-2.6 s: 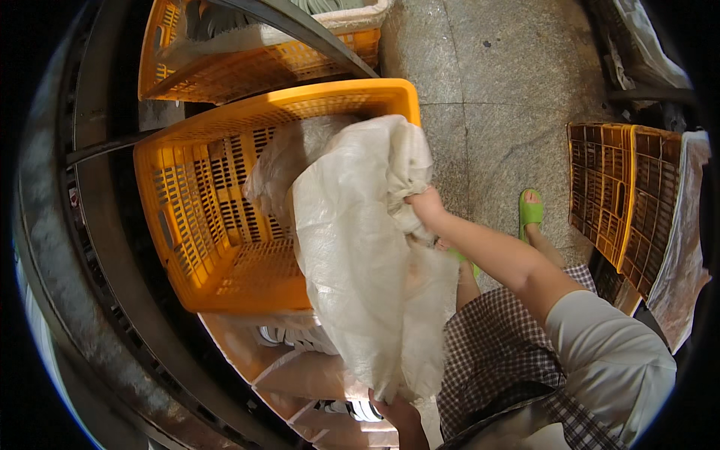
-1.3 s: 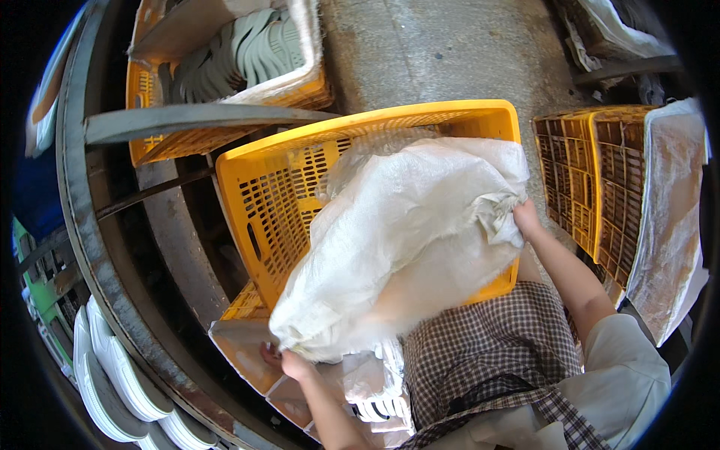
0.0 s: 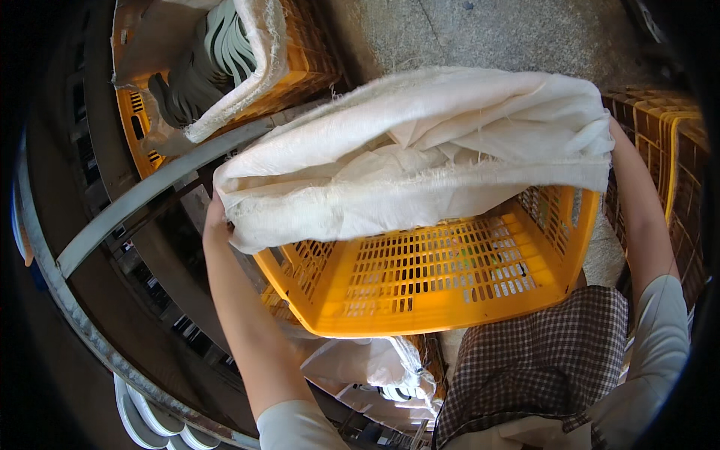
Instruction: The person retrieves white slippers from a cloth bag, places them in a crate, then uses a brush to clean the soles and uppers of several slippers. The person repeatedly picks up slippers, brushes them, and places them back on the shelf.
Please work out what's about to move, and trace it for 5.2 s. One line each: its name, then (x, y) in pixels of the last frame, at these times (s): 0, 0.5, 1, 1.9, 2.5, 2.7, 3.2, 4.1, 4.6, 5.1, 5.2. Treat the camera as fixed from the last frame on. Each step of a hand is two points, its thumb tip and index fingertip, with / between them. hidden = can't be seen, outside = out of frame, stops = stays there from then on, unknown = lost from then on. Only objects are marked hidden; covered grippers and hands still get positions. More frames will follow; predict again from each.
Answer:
white woven liner bag: (416, 157) (422, 176) (433, 222) (462, 201) (458, 200) (451, 198) (454, 205) (448, 220) (297, 220) (304, 227) (300, 225)
orange plastic crate: (428, 247) (428, 247) (428, 247) (428, 247) (463, 216) (451, 210) (451, 215) (449, 227) (296, 225) (302, 233) (299, 230)
left hand: (222, 180)/(239, 180) (291, 296)/(276, 275) (331, 331)/(324, 321) (348, 329)/(344, 319) (349, 321)/(340, 307) (345, 310)/(335, 298) (314, 304)/(289, 299) (319, 260)/(298, 255) (188, 289)/(180, 300) (345, 324)/(322, 316) (349, 328)/(328, 316)
right hand: (561, 89)/(560, 93) (580, 206)/(579, 184) (585, 310)/(587, 305) (604, 254)/(621, 256) (596, 290)/(594, 283) (595, 271)/(595, 265) (639, 239)/(643, 228) (610, 214)/(611, 199) (405, 238)/(403, 229) (373, 240)/(381, 225) (375, 239)/(389, 221)

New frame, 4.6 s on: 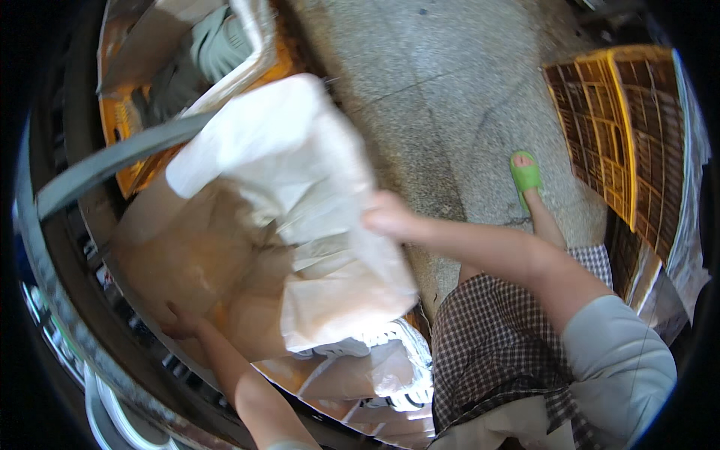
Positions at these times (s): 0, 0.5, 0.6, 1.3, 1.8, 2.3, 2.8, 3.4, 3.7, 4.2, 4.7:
white woven liner bag: (270, 225) (277, 230) (274, 228) (243, 338) stops
orange plastic crate: (270, 231) (276, 236) (273, 234) (243, 338) stops
white sole with grey tread: hidden hidden hidden (201, 407) (201, 407) hidden hidden outside outside outside (382, 449)
white sole with grey tread: hidden hidden hidden (208, 406) (208, 406) hidden hidden outside outside outside outside
left hand: (172, 301)/(164, 315) (326, 320)/(304, 316) (330, 320)/(309, 312) (359, 434)/(336, 392) outside (240, 442)/(238, 437) (211, 387)/(208, 378) outside outside outside outside
right hand: (370, 222)/(368, 216) (342, 230)/(348, 217) (343, 228)/(355, 213) (423, 351)/(402, 371) outside (527, 338)/(514, 310) (496, 395)/(498, 380) outside outside outside outside

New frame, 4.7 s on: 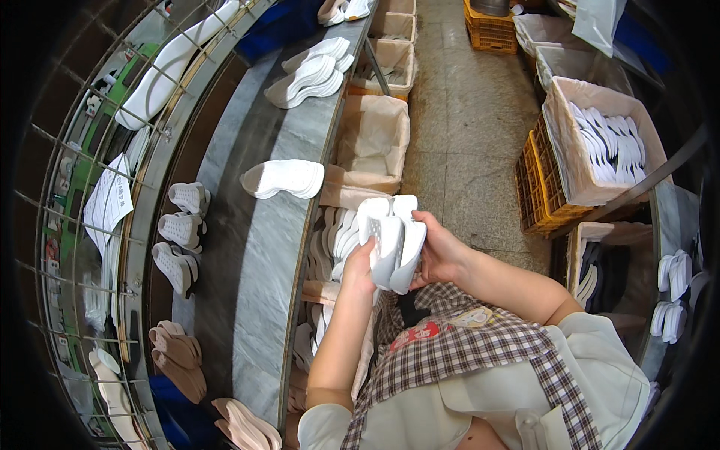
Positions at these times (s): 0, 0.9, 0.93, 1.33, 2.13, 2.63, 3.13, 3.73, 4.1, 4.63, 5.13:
white sole with grey tread: (380, 243) (345, 225) (344, 228) (357, 237) (322, 224) (301, 255) (296, 253) (404, 149) (384, 184) (349, 222) (280, 159)
white sole with grey tread: (408, 243) (387, 198) (389, 201) (402, 194) (356, 203) (296, 250) (292, 242) (286, 263) (312, 249) (321, 242) (304, 171)
left hand: (371, 235)/(380, 228) (356, 227)/(347, 196) (354, 227)/(346, 196) (348, 214)/(335, 186) (336, 224)/(337, 204) (319, 239)/(331, 230) (326, 238)/(347, 219) (285, 259)/(308, 244) (316, 245)/(337, 225) (316, 234)/(334, 226) (258, 170)/(267, 174)
right hand: (413, 211)/(386, 233) (402, 270)/(391, 223) (402, 271)/(391, 225) (401, 250)/(391, 204) (402, 281)/(380, 228) (373, 288)/(336, 251) (356, 297)/(339, 239) (471, 166)/(424, 153) (435, 221)/(402, 194) (403, 265)/(386, 229) (466, 273)/(463, 269)

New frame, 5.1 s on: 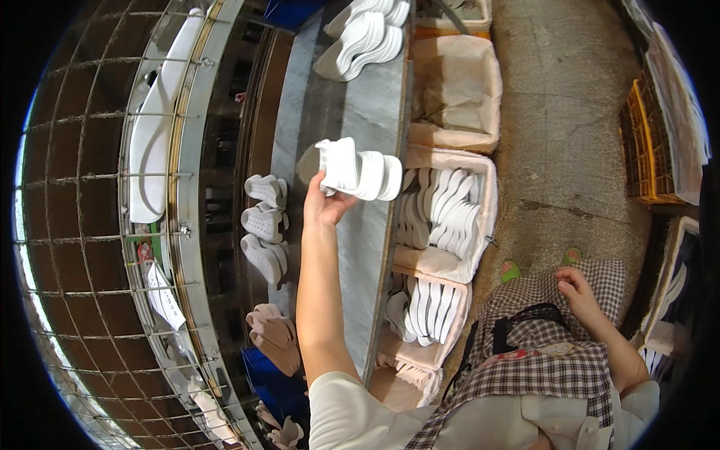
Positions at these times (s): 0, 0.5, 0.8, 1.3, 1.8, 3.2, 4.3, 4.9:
white sole with grey tread: (262, 188) (262, 188) (262, 188) (273, 203) (398, 285) (525, 279) (517, 302) (514, 294)
white sole with grey tread: (278, 192) (278, 192) (279, 191) (288, 204) (432, 252) (547, 285) (554, 270) (552, 244)
left hand: (322, 169)/(335, 167) (283, 204)/(291, 212) (291, 192)/(273, 199) (291, 224)/(293, 217) (427, 361)/(417, 320) (515, 259)/(528, 253) (525, 290)/(529, 256) (518, 282)/(501, 249)
right hand: (558, 285)/(556, 277) (548, 276)/(548, 275) (530, 290)/(530, 289) (520, 282)/(520, 281) (489, 310)/(473, 257) (568, 243)/(536, 274) (595, 307)/(554, 261) (558, 335)/(562, 277)

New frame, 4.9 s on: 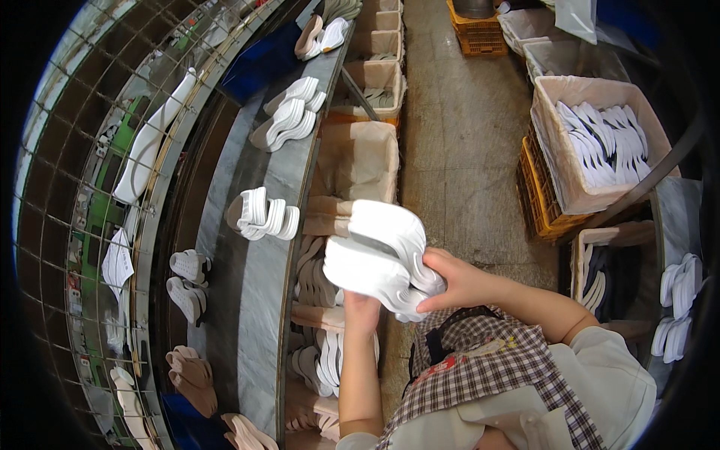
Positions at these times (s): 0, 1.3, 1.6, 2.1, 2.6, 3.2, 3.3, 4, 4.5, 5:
white sole with grey tread: (371, 276) (417, 219) (415, 230) (330, 301) (313, 300) (241, 273) (243, 264) (250, 250) stops
white sole with grey tread: (399, 242) (316, 297) (320, 298) (336, 293) (318, 296) (273, 272) (276, 266) (276, 260) stops
pair of white soles with black tread: (189, 265) (189, 265) (189, 265) (189, 265) (189, 265) (189, 265) (189, 265) (189, 265) (193, 273) (248, 338)
left hand: (385, 282)/(368, 259) (317, 294)/(337, 257) (321, 294)/(340, 258) (345, 296)/(364, 280) (317, 302)/(343, 284) (244, 278)/(253, 264) (245, 268)/(252, 261) (198, 285)/(204, 291) (200, 288)/(202, 285) (274, 398)/(285, 380)
right hand: (422, 309)/(416, 268) (473, 226)/(427, 229) (471, 235)/(425, 242) (403, 313)/(367, 297) (423, 267)/(405, 282) (443, 284)/(437, 299) (439, 284)/(433, 301) (404, 295)/(399, 307) (408, 310)/(404, 322) (386, 359)/(384, 337)

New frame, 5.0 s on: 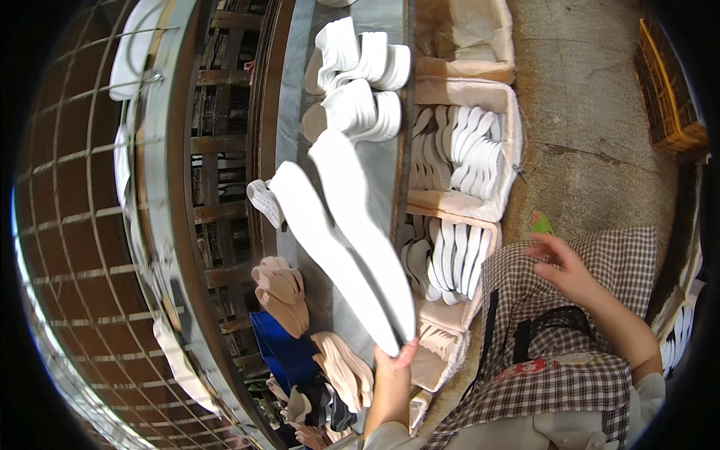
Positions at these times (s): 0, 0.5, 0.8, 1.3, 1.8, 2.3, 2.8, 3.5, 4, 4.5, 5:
pair of white soles with black tread: (343, 242) (546, 381) (499, 384) (492, 374) (470, 403) (463, 430) (461, 423) (465, 433) outside (472, 442) (443, 420)
left hand: (377, 326)/(394, 299) (506, 375)/(498, 319) (480, 309)/(495, 293) (497, 321)/(520, 317) (473, 332)/(481, 309) (473, 351)/(481, 317) (468, 342)/(471, 308) (472, 349)/(487, 332) (459, 425)/(497, 437) (476, 356)/(502, 349) (460, 316)/(484, 307)
right hand: (538, 271)/(534, 236) (565, 336)/(552, 281) (547, 325)/(515, 301) (540, 315)/(513, 313) (510, 376)/(501, 335) (509, 399)/(511, 352) (505, 404)/(518, 350) (518, 363)/(499, 346) (526, 333)/(508, 331) (520, 362)/(501, 339) (498, 428)/(493, 391)

